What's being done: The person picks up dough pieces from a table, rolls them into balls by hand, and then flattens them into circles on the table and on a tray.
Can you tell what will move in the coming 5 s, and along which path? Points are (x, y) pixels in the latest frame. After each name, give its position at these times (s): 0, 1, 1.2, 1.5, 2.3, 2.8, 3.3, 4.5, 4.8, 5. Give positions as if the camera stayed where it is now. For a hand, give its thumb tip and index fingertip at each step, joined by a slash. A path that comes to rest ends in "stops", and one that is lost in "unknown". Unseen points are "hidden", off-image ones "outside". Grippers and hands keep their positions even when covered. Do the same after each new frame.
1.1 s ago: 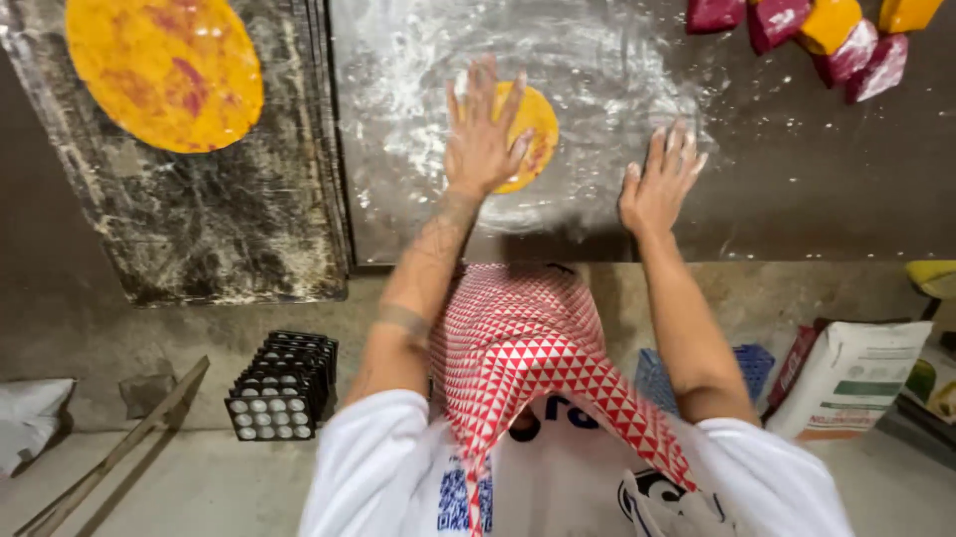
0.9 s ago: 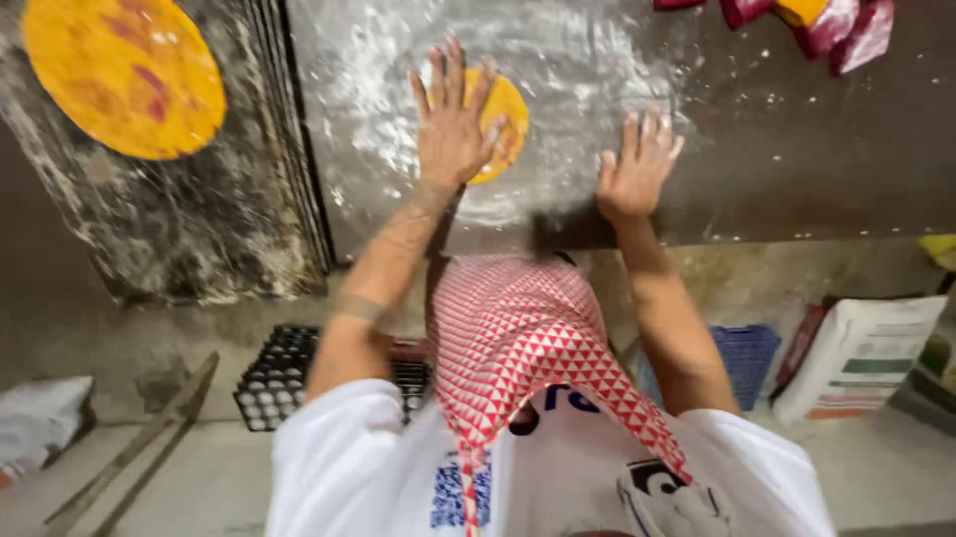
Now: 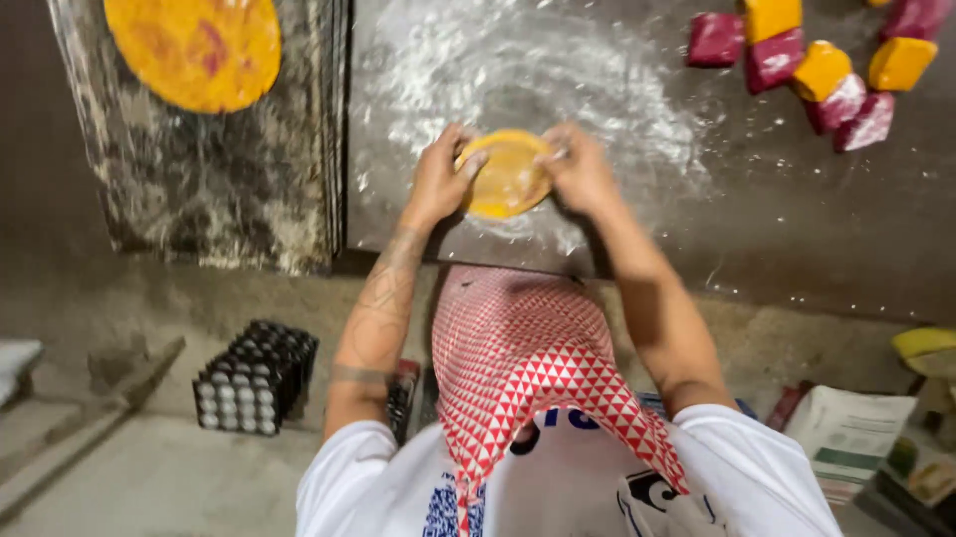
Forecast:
small orange dough disc: (506, 173) (524, 137) (524, 136) (528, 122) (521, 126) (528, 120) (524, 135) (525, 123) (520, 138) (523, 132)
left hand: (483, 158)/(477, 141) (526, 113)/(547, 96) (461, 137)/(481, 111) (413, 134)/(390, 94) (418, 134)/(393, 84) (488, 85)/(491, 48) (477, 94)/(471, 61) (590, 138)/(583, 77) (599, 121)/(596, 62) (605, 111)/(600, 50)
right hand: (542, 155)/(551, 138) (546, 109)/(558, 64) (554, 100)/(586, 61) (466, 116)/(485, 64) (466, 91)/(493, 36) (548, 166)/(575, 135) (575, 159)/(583, 120) (612, 160)/(634, 128) (610, 168)/(632, 135) (609, 168)/(631, 134)

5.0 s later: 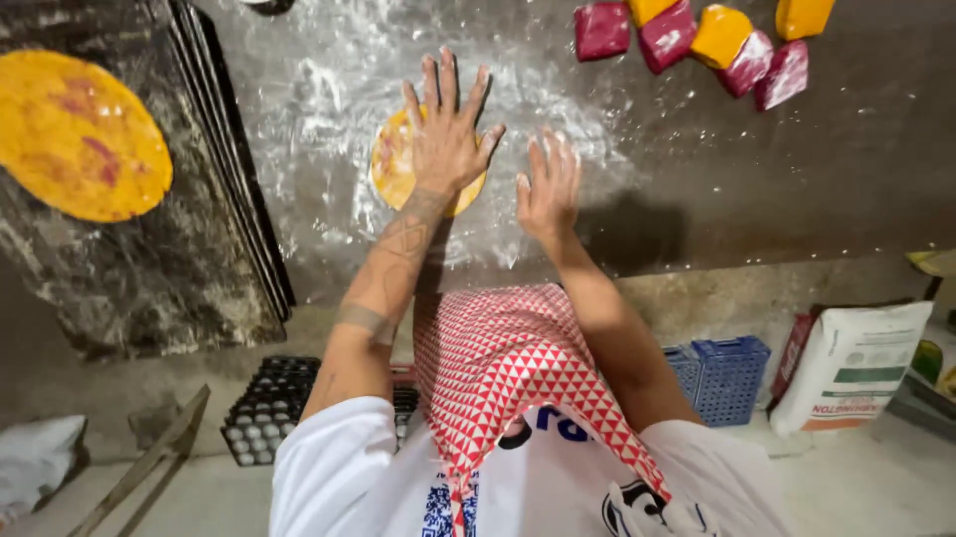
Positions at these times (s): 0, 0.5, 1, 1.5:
left hand: (503, 125)/(482, 66) (384, 153)/(346, 121) (333, 169)/(295, 129) (328, 166)/(288, 120)
right hand: (525, 176)/(538, 140) (493, 165)/(515, 118) (399, 137)/(420, 84) (355, 119)/(359, 52)

